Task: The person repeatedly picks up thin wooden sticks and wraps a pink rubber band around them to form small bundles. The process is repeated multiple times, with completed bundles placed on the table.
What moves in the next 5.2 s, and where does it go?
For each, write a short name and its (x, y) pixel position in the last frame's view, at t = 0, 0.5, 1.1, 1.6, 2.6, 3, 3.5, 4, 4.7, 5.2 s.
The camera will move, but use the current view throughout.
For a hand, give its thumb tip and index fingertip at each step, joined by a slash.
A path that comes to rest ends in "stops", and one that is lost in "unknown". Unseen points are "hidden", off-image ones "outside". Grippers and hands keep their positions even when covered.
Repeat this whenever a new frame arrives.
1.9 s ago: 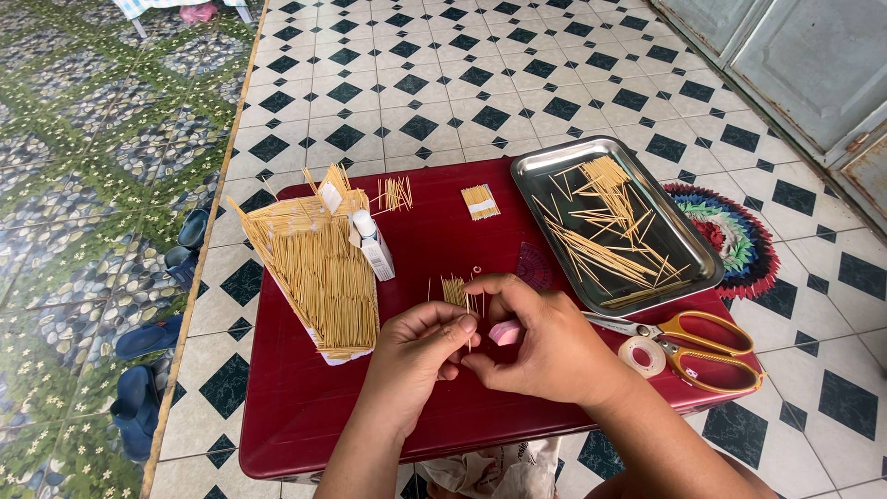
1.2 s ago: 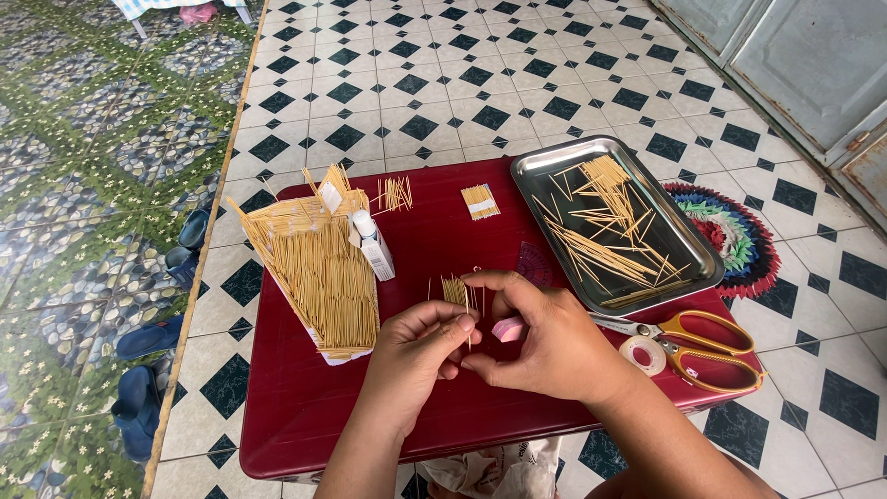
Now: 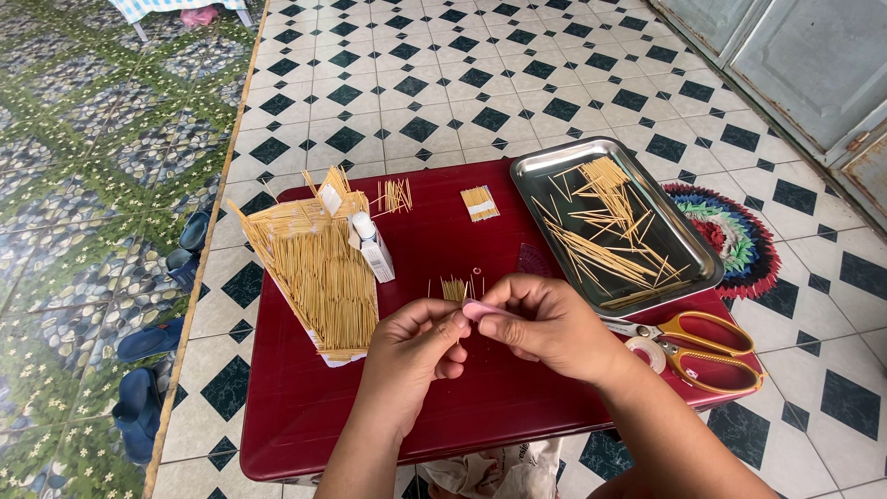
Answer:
pink craft knife: (491, 313) (493, 298) (509, 284) (512, 281) (485, 311) (486, 292) (489, 298) (499, 288) (504, 274) (505, 314)
left hand: (464, 316)/(471, 313) (466, 323)/(470, 319) (466, 323)/(476, 324) (463, 312)/(464, 319) (474, 328)/(478, 323) (470, 325)/(476, 324) (468, 326)/(482, 325) (466, 326)/(482, 326) (465, 326)/(483, 332) (468, 317)/(465, 324)
right hand: (482, 324)/(469, 314) (493, 311)/(485, 300) (495, 289)/(493, 283) (505, 293)/(504, 285) (481, 311)/(489, 321) (491, 303)/(489, 300) (489, 302)/(497, 310) (496, 292)/(501, 299) (499, 278)/(503, 286) (464, 372)/(466, 277)

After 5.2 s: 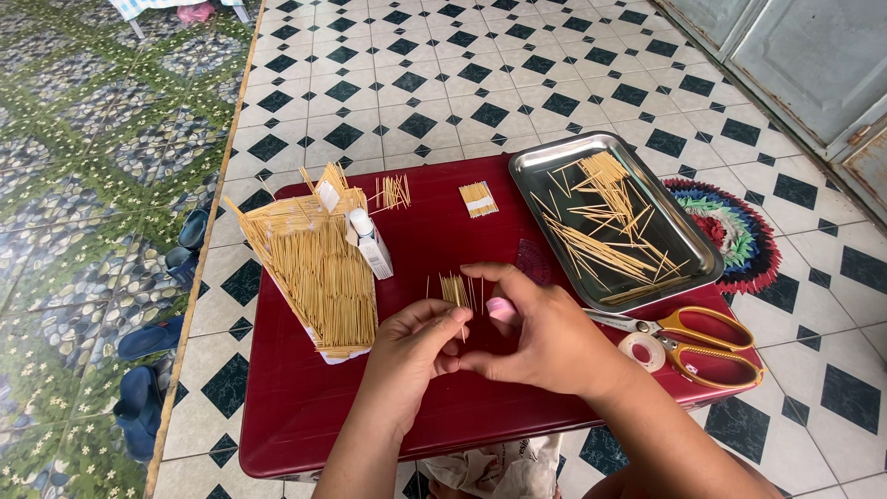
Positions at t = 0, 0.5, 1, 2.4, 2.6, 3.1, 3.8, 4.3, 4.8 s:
pink craft knife: (503, 310) (502, 313) (501, 313) (497, 305) (486, 295) (530, 268) (598, 261) (549, 271) (499, 304)
thin wooden stick: hidden hidden hidden hidden hidden hidden hidden (514, 273) (461, 310)
left hand: (466, 313)/(463, 321) (471, 318)/(474, 325) (472, 319)/(474, 325) (454, 307)/(459, 299) (440, 300)/(446, 290) (442, 298)/(451, 294) (442, 299)/(453, 297) (462, 308)/(472, 300) (460, 310)/(461, 315)
right hand: (463, 369)/(464, 273) (474, 354)/(466, 285) (476, 356)/(470, 288) (473, 343)/(465, 277) (465, 332)/(466, 274) (512, 284)/(510, 260) (597, 285)/(609, 288) (529, 293)/(540, 305) (468, 335)/(466, 305)

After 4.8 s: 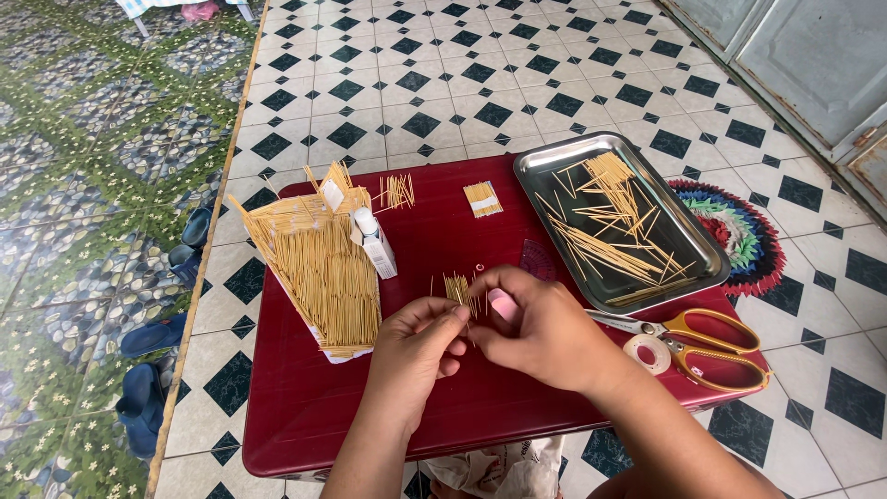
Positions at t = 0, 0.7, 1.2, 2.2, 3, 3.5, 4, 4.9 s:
pink craft knife: (504, 305) (505, 315) (504, 316) (506, 306) (497, 308) (498, 299) (509, 282) (509, 286)
left hand: (465, 310)/(465, 315) (470, 317)/(471, 325) (470, 317)/(471, 325) (470, 315)/(470, 327) (466, 311)/(473, 314) (469, 316)/(475, 320) (466, 315)/(482, 322) (459, 308)/(465, 312)
right hand: (473, 336)/(471, 305) (483, 360)/(465, 295) (479, 360)/(465, 294) (469, 359)/(471, 275) (490, 320)/(469, 311) (487, 314)/(486, 317) (496, 290)/(502, 304) (505, 303)/(497, 300)

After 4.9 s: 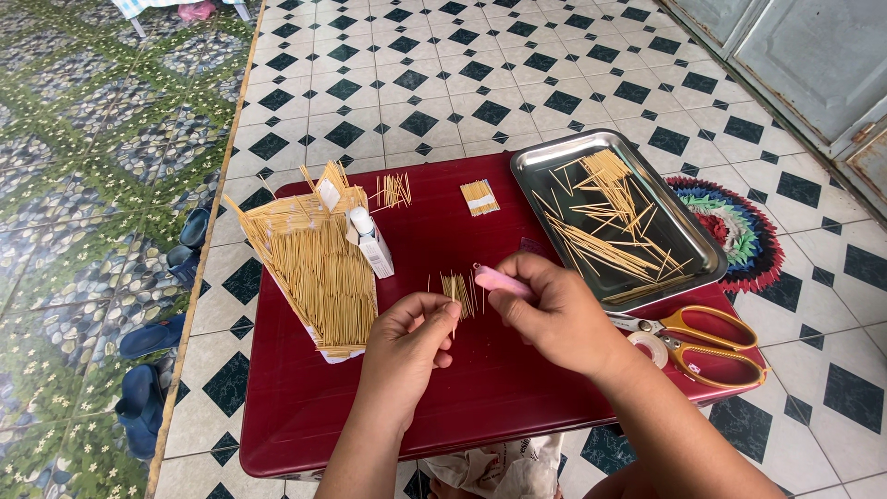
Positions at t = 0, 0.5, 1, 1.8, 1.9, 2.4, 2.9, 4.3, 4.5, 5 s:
pink craft knife: (504, 284) (505, 293) (507, 285) (502, 286) (512, 280) (494, 303) (506, 277) (500, 309) stops
thin wooden stick: (453, 309) (453, 307) (475, 318) (467, 311) (468, 309) (464, 318) (468, 312) (468, 320) stops
left hand: (455, 306)/(461, 311) (464, 310)/(460, 313) (477, 326)/(476, 334) (468, 320)/(470, 325) stops
right hand: (501, 302)/(493, 298) (483, 311)/(502, 324) (486, 299)/(491, 299) (488, 297)/(488, 300) (497, 286)/(506, 297) (482, 311)/(486, 321) (492, 286)/(495, 291) (476, 357)/(462, 289) stops

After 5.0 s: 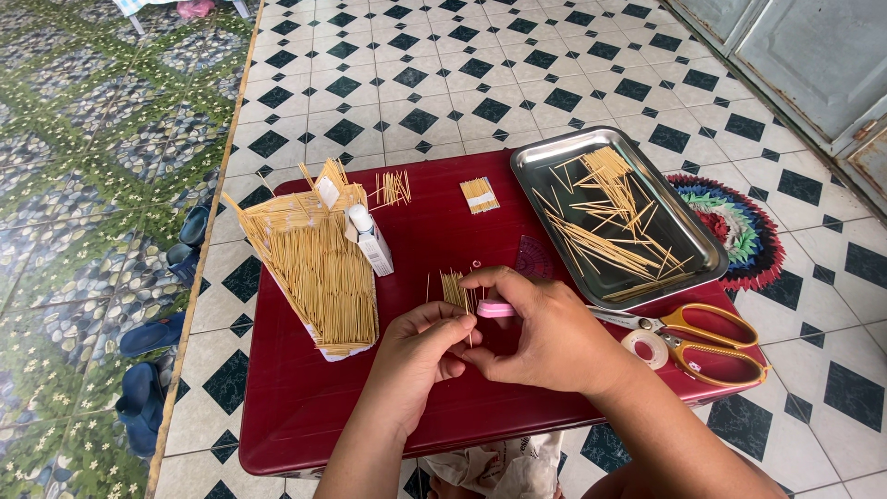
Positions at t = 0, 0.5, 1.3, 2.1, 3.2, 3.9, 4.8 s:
pink craft knife: (499, 308) (489, 291) (477, 296) (475, 292) (594, 250) (498, 293) (502, 307)
thin wooden stick: (467, 317) (466, 295) (459, 296) hidden hidden hidden hidden
thin wooden stick: hidden hidden hidden hidden hidden (472, 294) (466, 315)
left hand: (472, 317)/(472, 326) (438, 297)/(446, 293) (440, 296)/(449, 297) (442, 296)/(451, 298) (444, 297)/(453, 300) (468, 308)/(475, 302) (469, 312)/(473, 315)
right hand: (478, 353)/(463, 288) (466, 329)/(466, 269) (464, 314)/(458, 269) (467, 300)/(458, 274) (595, 272)/(607, 277) (483, 312)/(508, 324) (472, 349)/(456, 285)

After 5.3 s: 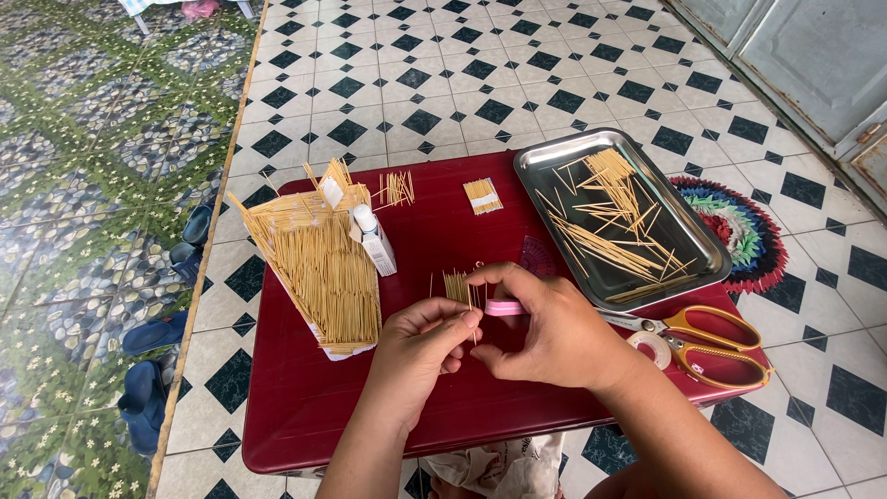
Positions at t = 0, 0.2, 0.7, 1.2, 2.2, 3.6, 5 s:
pink craft knife: (506, 308) (505, 307) (503, 308) (509, 293) (490, 285) (492, 278) (502, 304)
thin wooden stick: (473, 316) (472, 316) (470, 316) (463, 309) (469, 306) (468, 305) (445, 297)
left hand: (476, 313)/(479, 321) (475, 313)/(477, 319) (473, 314)/(471, 326) (465, 316)/(472, 314) (472, 312)/(474, 320) (461, 315)/(480, 327) (460, 304)/(462, 312)
right hand: (480, 351)/(465, 288) (481, 349)/(466, 285) (480, 351)/(464, 286) (500, 320)/(490, 276) (494, 294)/(493, 304) (495, 285)/(497, 295) (473, 327)/(477, 317)

